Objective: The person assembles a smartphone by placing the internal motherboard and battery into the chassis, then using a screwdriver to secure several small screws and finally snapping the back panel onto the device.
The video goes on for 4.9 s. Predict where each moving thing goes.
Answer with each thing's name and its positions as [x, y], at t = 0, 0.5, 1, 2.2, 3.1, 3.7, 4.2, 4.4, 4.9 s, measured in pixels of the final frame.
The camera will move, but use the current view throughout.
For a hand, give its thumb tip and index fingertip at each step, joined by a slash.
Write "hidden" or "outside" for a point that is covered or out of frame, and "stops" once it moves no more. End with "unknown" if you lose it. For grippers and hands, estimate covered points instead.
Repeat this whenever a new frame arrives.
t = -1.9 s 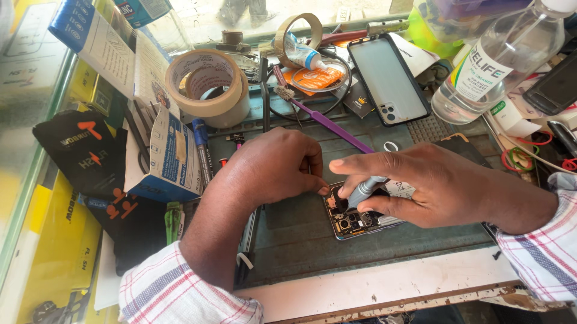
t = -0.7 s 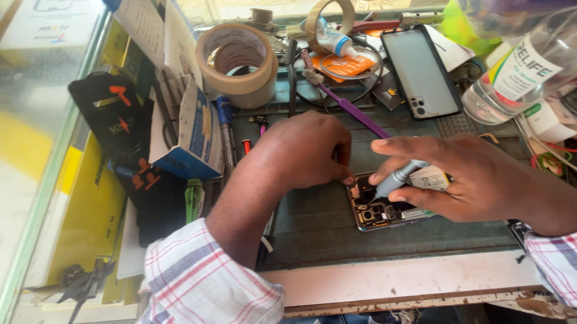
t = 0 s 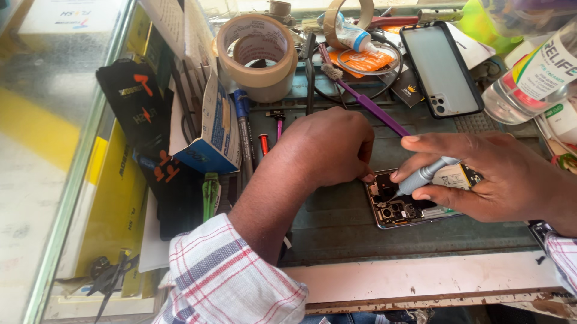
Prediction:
grey precision screwdriver: [422, 176] [421, 178] [413, 181] [457, 163] [473, 167] [472, 192] [452, 204] [470, 152] [483, 147]
opened smartphone chassis with battery: [424, 195] [424, 195] [424, 195] [407, 197] [399, 200] [398, 198] [390, 202] [395, 200] [395, 200]
left hand: [363, 178]/[356, 164] [362, 175]/[356, 165] [354, 177]/[345, 159] [360, 234]/[343, 171] [379, 178]/[355, 161] [386, 165]/[371, 151] [388, 167]/[377, 154] [409, 160]/[412, 152] [424, 145]/[430, 138]
right hand: [421, 201]/[405, 138] [422, 202]/[402, 139] [407, 207]/[387, 146] [443, 185]/[444, 121] [494, 189]/[428, 171] [475, 218]/[451, 195] [457, 218]/[468, 206] [453, 171]/[452, 160] [437, 154]/[449, 136]

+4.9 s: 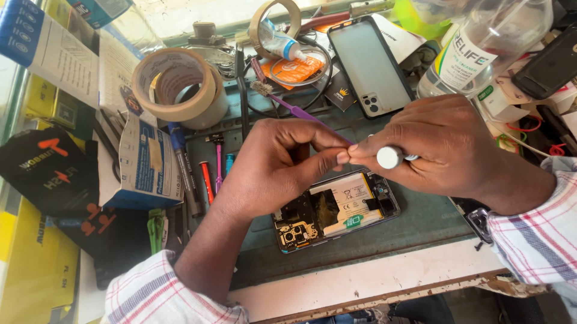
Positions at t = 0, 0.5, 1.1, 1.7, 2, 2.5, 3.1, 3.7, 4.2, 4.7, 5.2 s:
grey precision screwdriver: [391, 157] [402, 139] [400, 125] [393, 131] [388, 131] [386, 133] [377, 138] [371, 141] [421, 104] [428, 132] [407, 165]
left hand: [342, 160]/[348, 151] [326, 168]/[320, 172] [327, 169]/[338, 162] [322, 159]/[336, 156] [323, 159]/[335, 156] [326, 158]/[334, 160] [329, 168]/[335, 163] [334, 171]/[337, 163] [327, 161]/[333, 149] [318, 198]/[304, 180] [316, 202]/[300, 182]
right hand: [355, 167]/[359, 151] [406, 128]/[382, 145] [398, 136]/[382, 127] [385, 151]/[377, 128] [381, 151]/[373, 127] [383, 150]/[376, 109] [373, 159]/[374, 88] [366, 163]/[361, 94] [414, 114]/[441, 29] [424, 152]/[418, 85] [412, 190]/[389, 147]

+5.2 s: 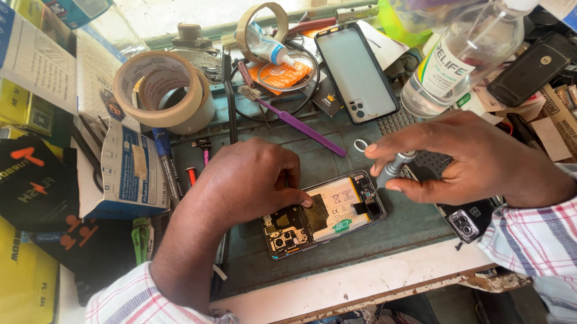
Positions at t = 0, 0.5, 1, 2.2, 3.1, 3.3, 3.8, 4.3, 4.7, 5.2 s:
grey precision screwdriver: [393, 167] [383, 165] [377, 169] [382, 168] [379, 175] [378, 177] [381, 175] [379, 173] [377, 168] [381, 174]
left hand: [305, 205]/[288, 185] [304, 205]/[288, 186] [304, 207]/[287, 188] [293, 186]/[274, 174] [286, 182]/[273, 173] [276, 183]/[264, 172] [266, 191]/[250, 179] [257, 197]/[246, 182] [252, 210]/[244, 179] [250, 210]/[244, 179]
right hand: [398, 191]/[376, 150] [387, 189]/[368, 150] [382, 191]/[364, 152] [387, 185]/[368, 141] [388, 193]/[360, 158] [393, 196]/[367, 158] [392, 193]/[365, 156] [391, 191]/[359, 149] [391, 189]/[361, 138] [390, 190]/[366, 154]

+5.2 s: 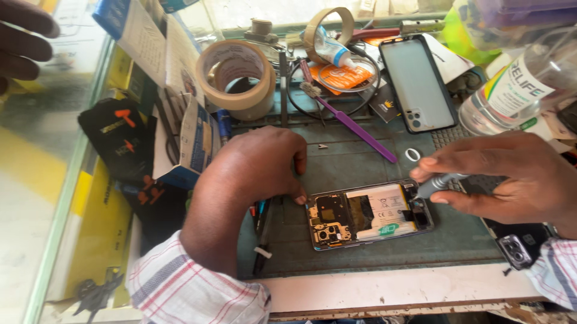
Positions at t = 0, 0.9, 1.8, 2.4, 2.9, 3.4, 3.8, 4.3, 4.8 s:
grey precision screwdriver: [436, 184] [439, 179] [443, 174] [402, 228] [396, 236] [395, 238] stops
left hand: [296, 200]/[294, 170] [299, 205]/[293, 172] [299, 204]/[296, 172] [323, 211]/[312, 176] [324, 212]/[313, 177] unknown
right hand: [442, 202]/[425, 161] [441, 201]/[418, 147] [448, 191]/[430, 131] [411, 247]/[399, 207] [405, 253]/[386, 214] [405, 254]/[387, 216] [411, 256]/[387, 219] [417, 258]/[398, 235] [414, 252]/[390, 223]

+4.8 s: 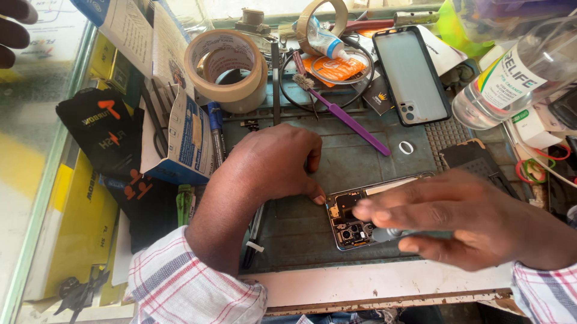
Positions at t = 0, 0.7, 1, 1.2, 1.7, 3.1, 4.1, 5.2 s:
grey precision screwdriver: [386, 234] [392, 228] [389, 223] [389, 227] [389, 228] [390, 143] [369, 162] [371, 154]
left hand: [317, 204]/[304, 168] [317, 205]/[304, 170] [316, 205]/[305, 170] [316, 205]/[305, 169] [316, 204]/[305, 170] [345, 152]/[341, 148] [324, 170]/[323, 155] [331, 175]/[321, 158]
right hand: [407, 246]/[383, 217] [397, 255]/[378, 207] [407, 245]/[387, 199] [404, 256]/[372, 196] [395, 252]/[377, 205] [436, 158]/[426, 134] [510, 183]/[508, 175] [489, 173]/[501, 158]

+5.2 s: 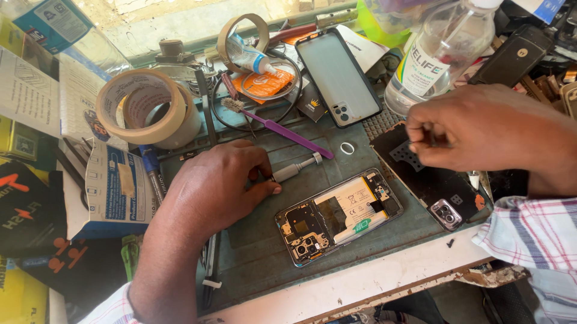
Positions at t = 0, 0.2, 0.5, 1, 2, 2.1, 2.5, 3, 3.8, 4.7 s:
iridescent phone back panel: [428, 178] [428, 178] [428, 178] [424, 173] [407, 160] [393, 151] [396, 138] [339, 147] [342, 214] [333, 213]
small black SIM tray: hidden [383, 148] [367, 127] [350, 149] stops
left hand: [275, 191]/[264, 175] [276, 192]/[263, 179] [276, 193]/[267, 175] [281, 190]/[268, 170] [289, 182]/[281, 159] [291, 184]/[282, 155] [339, 244]/[316, 117] [305, 200]/[296, 127] [295, 172]/[275, 139] [282, 170]/[274, 153]
right hand: [420, 156]/[428, 140] [390, 153]/[395, 139] [369, 151]/[375, 140] [404, 154]/[423, 130] [404, 160]/[389, 95] [401, 160]/[375, 92] [400, 175]/[420, 36] [377, 180]/[395, 73] [372, 238]/[343, 199] [359, 236]/[336, 197]

